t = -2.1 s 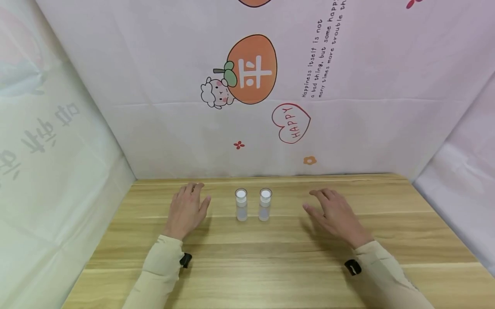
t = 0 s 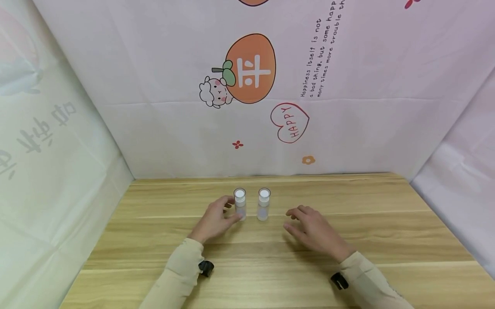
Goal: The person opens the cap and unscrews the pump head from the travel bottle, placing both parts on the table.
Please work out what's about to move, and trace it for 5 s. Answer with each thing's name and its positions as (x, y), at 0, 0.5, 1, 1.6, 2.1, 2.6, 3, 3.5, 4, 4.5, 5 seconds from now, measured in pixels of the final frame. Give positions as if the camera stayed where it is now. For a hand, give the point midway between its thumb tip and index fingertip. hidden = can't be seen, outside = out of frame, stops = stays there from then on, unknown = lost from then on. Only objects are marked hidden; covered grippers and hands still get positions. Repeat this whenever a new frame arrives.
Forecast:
clear plastic cap: (240, 195) (240, 195) (240, 194) (240, 194) (240, 195) (239, 196) (240, 198) (245, 200) (251, 203) (260, 205) (266, 207)
white pump head: (240, 200) (240, 200) (240, 200) (240, 199) (240, 199) (239, 201) (239, 201) (243, 203) (248, 205) (256, 206) (262, 208)
left hand: (244, 208) (247, 207) (247, 207) (247, 207) (247, 206) (245, 206) (245, 207) (246, 209) (249, 211) (254, 212) (258, 212)
right hand: (290, 222) (290, 222) (290, 222) (291, 221) (291, 221) (291, 222) (289, 221) (288, 219) (284, 215) (281, 212) (277, 212)

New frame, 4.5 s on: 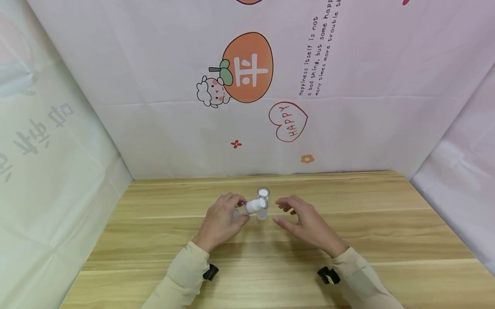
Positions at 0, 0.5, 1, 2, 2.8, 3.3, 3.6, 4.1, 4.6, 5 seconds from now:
clear travel bottle body: (241, 211) (245, 211) (248, 212) (251, 214) (253, 214) stops
clear plastic cap: (259, 204) (265, 206) (268, 209) (271, 213) (273, 211) stops
white pump head: (255, 205) (261, 207) (264, 209) (268, 213) (270, 211) stops
left hand: (253, 211) (257, 212) (259, 213) (261, 215) (264, 215) stops

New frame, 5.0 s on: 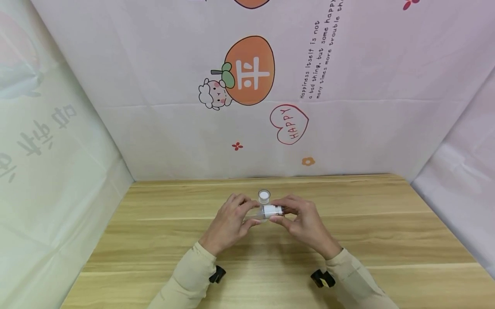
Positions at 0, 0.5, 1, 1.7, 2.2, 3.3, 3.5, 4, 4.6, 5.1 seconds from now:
clear travel bottle body: (254, 213) (253, 213) (254, 215) (251, 215) (252, 218) (249, 219) stops
clear plastic cap: (275, 210) (274, 211) (275, 213) (273, 212) (276, 215) (289, 212) (295, 210) (307, 204) (323, 202) (334, 202)
left hand: (265, 214) (264, 215) (266, 217) (265, 217) (266, 220) (262, 221) stops
right hand: (274, 213) (273, 212) (275, 215) (274, 214) (275, 217) (288, 214) (293, 211) (304, 205) (320, 203) (331, 202)

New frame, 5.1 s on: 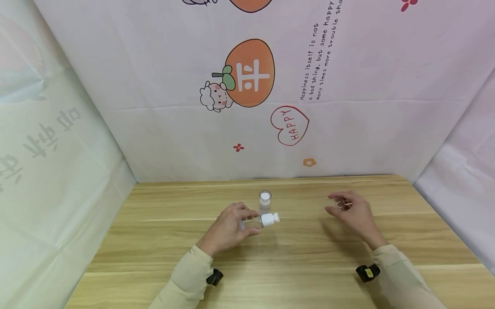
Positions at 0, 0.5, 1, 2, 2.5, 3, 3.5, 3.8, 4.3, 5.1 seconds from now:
clear plastic cap: (335, 203) (347, 203) (356, 204) (363, 208) stops
right hand: (332, 203) (343, 202) (353, 204) (363, 206) (362, 206) (362, 205) (364, 202) (363, 199) (350, 197) (325, 202)

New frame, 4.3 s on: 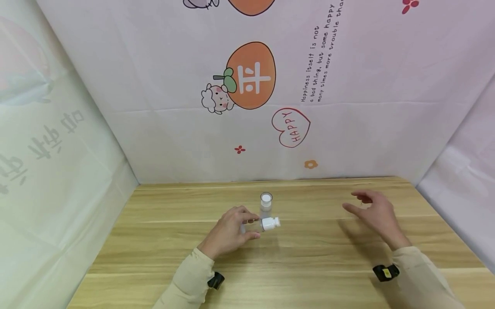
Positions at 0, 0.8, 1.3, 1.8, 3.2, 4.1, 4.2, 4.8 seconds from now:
right hand: (352, 199) (327, 205) (311, 212) (298, 219) (281, 229) stops

